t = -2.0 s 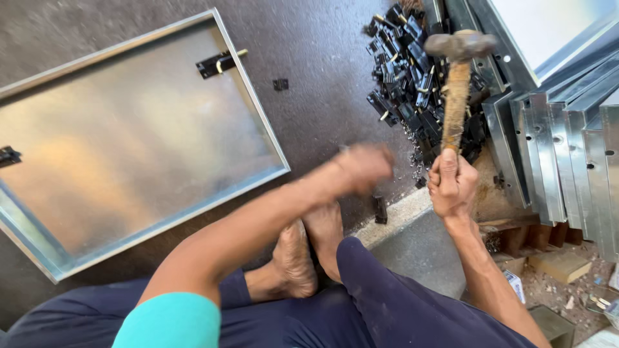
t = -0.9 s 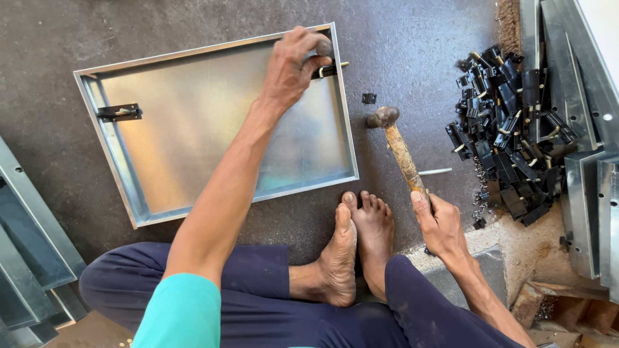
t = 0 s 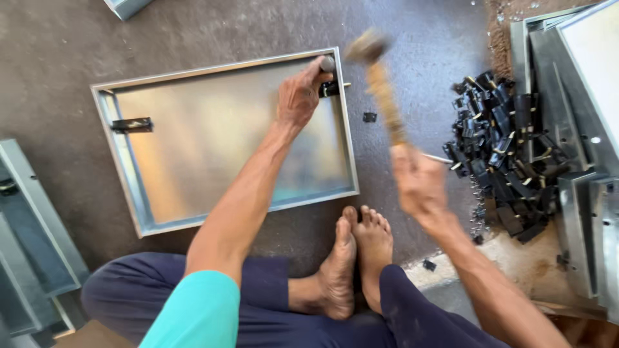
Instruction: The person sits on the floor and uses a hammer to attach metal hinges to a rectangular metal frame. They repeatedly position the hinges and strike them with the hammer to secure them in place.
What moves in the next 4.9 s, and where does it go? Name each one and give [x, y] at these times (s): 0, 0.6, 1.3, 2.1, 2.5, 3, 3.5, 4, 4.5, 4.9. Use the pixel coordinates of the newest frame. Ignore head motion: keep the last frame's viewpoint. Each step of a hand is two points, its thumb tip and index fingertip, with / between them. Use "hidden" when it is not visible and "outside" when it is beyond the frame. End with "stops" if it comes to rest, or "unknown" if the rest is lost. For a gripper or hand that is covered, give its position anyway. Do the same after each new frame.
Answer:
wooden-handled ball-peen hammer: [384, 97] [411, 186] [417, 204] [417, 204] [417, 204] [417, 204] [417, 204] [417, 204] [383, 127] [355, 111]
rectangular sheet-metal tray: [227, 143] [227, 143] [232, 136] [248, 107] [238, 114] [223, 125] [227, 101] [231, 133] [238, 136] [243, 138]
thick cylindrical steel punch: [327, 66] [446, 87] stops
left hand: [325, 69]/[327, 52] [332, 105]/[324, 77] [284, 210]/[272, 205] [297, 166]/[278, 173] unknown
right hand: [404, 146]/[399, 162] [419, 224]/[427, 227] [469, 178]/[467, 183] [305, 222]/[300, 215] [209, 203]/[200, 189] [360, 194]/[348, 185] [352, 120]/[351, 99] [417, 212]/[440, 197] [396, 179]/[404, 171] [376, 156]/[382, 169]

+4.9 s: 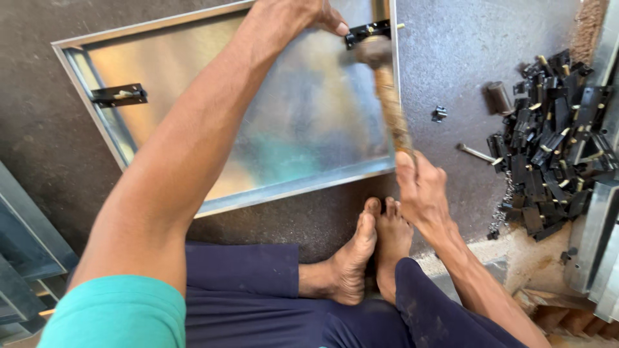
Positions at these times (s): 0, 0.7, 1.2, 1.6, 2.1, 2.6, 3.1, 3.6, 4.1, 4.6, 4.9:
wooden-handled ball-peen hammer: [389, 102] [405, 110] [408, 100] [406, 99] [524, 81] outside [453, 66] [412, 83] stops
rectangular sheet-metal tray: [247, 108] [248, 103] [244, 102] [247, 94] [249, 100] [260, 96] [233, 115] [220, 197] outside outside outside
left hand: [340, 32]/[335, 17] [346, 40]/[316, 14] [339, 35]/[313, 10] [341, 31]/[315, 4] [341, 34]/outside [348, 32]/outside [346, 18]/outside [248, 222]/[254, 213] outside outside outside
right hand: [405, 158]/[406, 169] [413, 166]/[413, 177] [415, 160]/[415, 178] [418, 159]/[414, 179] [479, 158]/[458, 178] [491, 152]/[460, 147] [458, 113]/[469, 123] [331, 220]/[318, 208] [186, 285]/[165, 274] [237, 219]/[229, 209] [268, 199]/[262, 190]

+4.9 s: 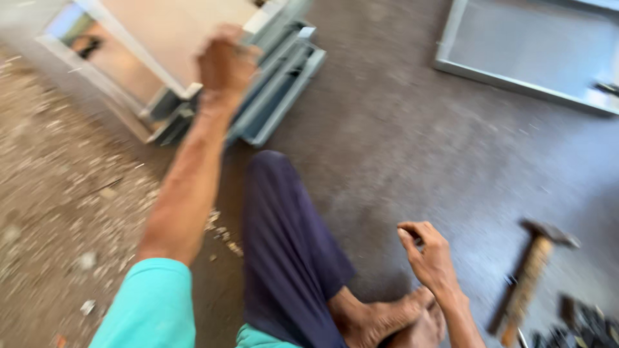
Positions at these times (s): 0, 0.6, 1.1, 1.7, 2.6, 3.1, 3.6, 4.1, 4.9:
wooden-handled ball-peen hammer: [529, 276] [529, 276] [536, 308] [519, 327] stops
rectangular sheet-metal tray: [542, 46] [564, 60] outside [492, 159] [425, 148] stops
black sliding bolt latch: hidden hidden hidden hidden [590, 302] [598, 296] [469, 209] [454, 213] [593, 207]
left hand: [257, 48]/[240, 31] [505, 85]/[505, 55] [568, 144]/[596, 138] [422, 232]/[413, 216] [471, 257]/[485, 246] [469, 246]/[488, 245] [395, 191]/[405, 178] [389, 204]/[398, 193] [481, 194]/[494, 186]
right hand: [402, 232]/[401, 225] [505, 318]/[542, 319] outside outside outside outside outside outside [529, 222]/[533, 217]

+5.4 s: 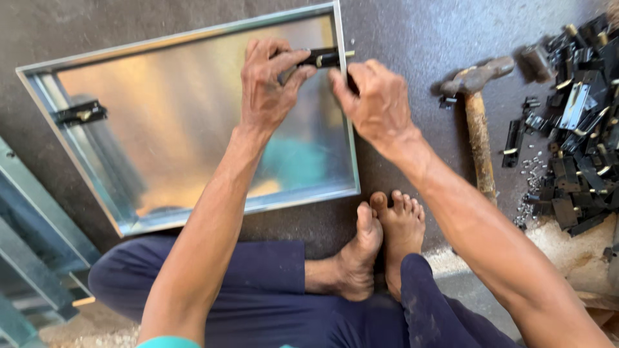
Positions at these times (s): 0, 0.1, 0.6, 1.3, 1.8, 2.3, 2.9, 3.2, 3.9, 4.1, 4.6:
wooden-handled ball-peen hammer: [479, 135] [479, 135] [458, 128] [391, 93] [388, 70] [555, 99] [433, 127] outside [434, 148] [426, 175] [459, 161]
rectangular sheet-metal tray: [198, 121] [195, 125] [205, 147] stops
thick cylindrical steel punch: [535, 64] [535, 64] [535, 64] [535, 64] [535, 64] [535, 64] [535, 64] [535, 64] [535, 64] [486, 72] [364, 23]
thin steel punch: [474, 226] [474, 226] [474, 226] [474, 226] [474, 226] [451, 196] [341, 40] [345, 43] [487, 205] [514, 235] [514, 235]
black sliding bolt latch: [321, 59] [312, 67] [325, 77] [324, 97] [324, 110] [337, 128] stops
left hand: [313, 73]/[306, 51] [309, 75]/[302, 56] [320, 67]/[315, 51] [329, 63]/[319, 58] [332, 63]/[322, 60] [447, 197]/[453, 196] [342, 27]/[343, 22] [347, 33]/[346, 26] [369, 80]/[358, 51] [472, 73]/[504, 46] [367, 30]/outside
right hand: [331, 81]/[350, 82] [333, 78]/[347, 85] [428, 136]/[455, 113] [407, 157]/[410, 167] [404, 130]/[411, 154] [538, 165]/[512, 186] [442, 186]/[436, 208] [558, 220]/[510, 198] [445, 200]/[448, 216] [434, 222]/[430, 231] [463, 213]/[456, 229]

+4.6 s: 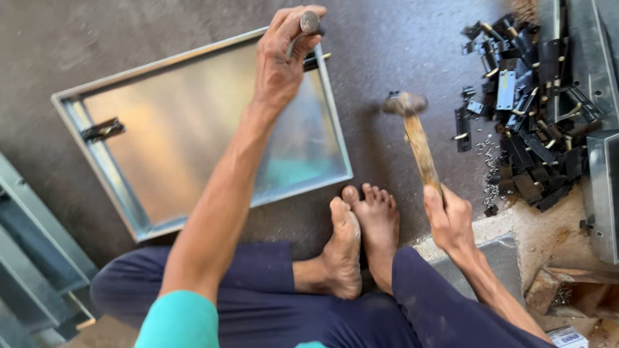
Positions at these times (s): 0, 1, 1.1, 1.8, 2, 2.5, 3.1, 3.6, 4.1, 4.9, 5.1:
wooden-handled ball-peen hammer: [419, 147] [516, 67] [580, 113] [418, 177] [418, 177] [418, 177] [418, 177] [418, 177] [418, 177] [369, 100] [334, 89]
rectangular sheet-metal tray: [208, 135] [208, 135] [208, 135] [211, 134] [214, 128] [212, 135] [187, 140] [203, 152] [171, 153] [193, 128] [196, 126]
thick cylindrical steel punch: [309, 25] [302, 51] [301, 44] [378, 118] stops
black sliding bolt latch: [310, 62] [310, 62] [310, 62] [296, 64] [298, 65] [293, 70] [293, 70] [293, 58] [292, 53] stops
left hand: [317, 39]/[317, 12] [303, 56]/[303, 33] [299, 54]/[301, 35] [289, 80]/[278, 70] [285, 78]/[274, 69] [267, 206]/[258, 200] [268, 197]/[253, 198] [271, 196]/[254, 199] [234, 161]/[218, 171] unknown
right hand: [429, 188]/[428, 208] [397, 132]/[399, 151] [386, 116]/[387, 132] [474, 154]/[483, 150] [482, 151]/[487, 148] [482, 153]/[486, 156] [475, 146]/[479, 143] [402, 154]/[409, 147] [334, 91]/[328, 65] [387, 169]/[390, 158] [357, 141]/[360, 152]

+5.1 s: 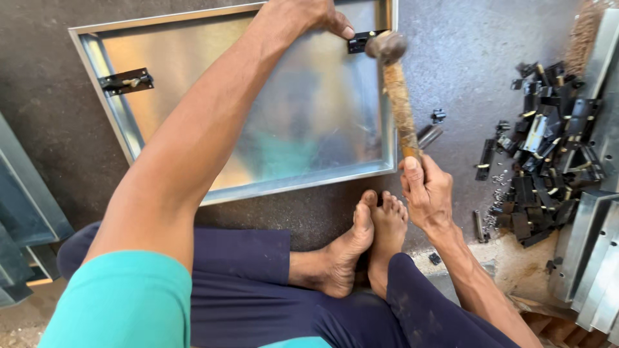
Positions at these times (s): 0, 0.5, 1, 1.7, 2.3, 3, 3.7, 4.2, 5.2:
wooden-handled ball-peen hammer: [399, 99] [409, 103] [420, 92] [385, 105] [578, 114] [406, 135] [433, 89] stops
rectangular sheet-metal tray: [247, 102] [246, 104] [257, 100] [258, 99] [262, 98] [263, 107] [240, 104] outside hidden
black sliding bolt latch: [366, 42] [371, 38] [375, 42] [378, 42] [379, 42] [375, 49] [335, 74] hidden hidden
left hand: [348, 34]/[337, 22] [350, 34]/[349, 22] [354, 32]/[349, 20] [355, 34]/outside [356, 33]/outside [356, 37]/outside [252, 175]/[274, 185] outside outside
right hand: [409, 160]/[403, 169] [417, 162]/[411, 183] [426, 164]/[418, 180] [405, 163]/[398, 178] [478, 168]/[454, 172] [421, 190]/[415, 190] [336, 183]/[330, 166] [59, 113]/outside [443, 5]/outside

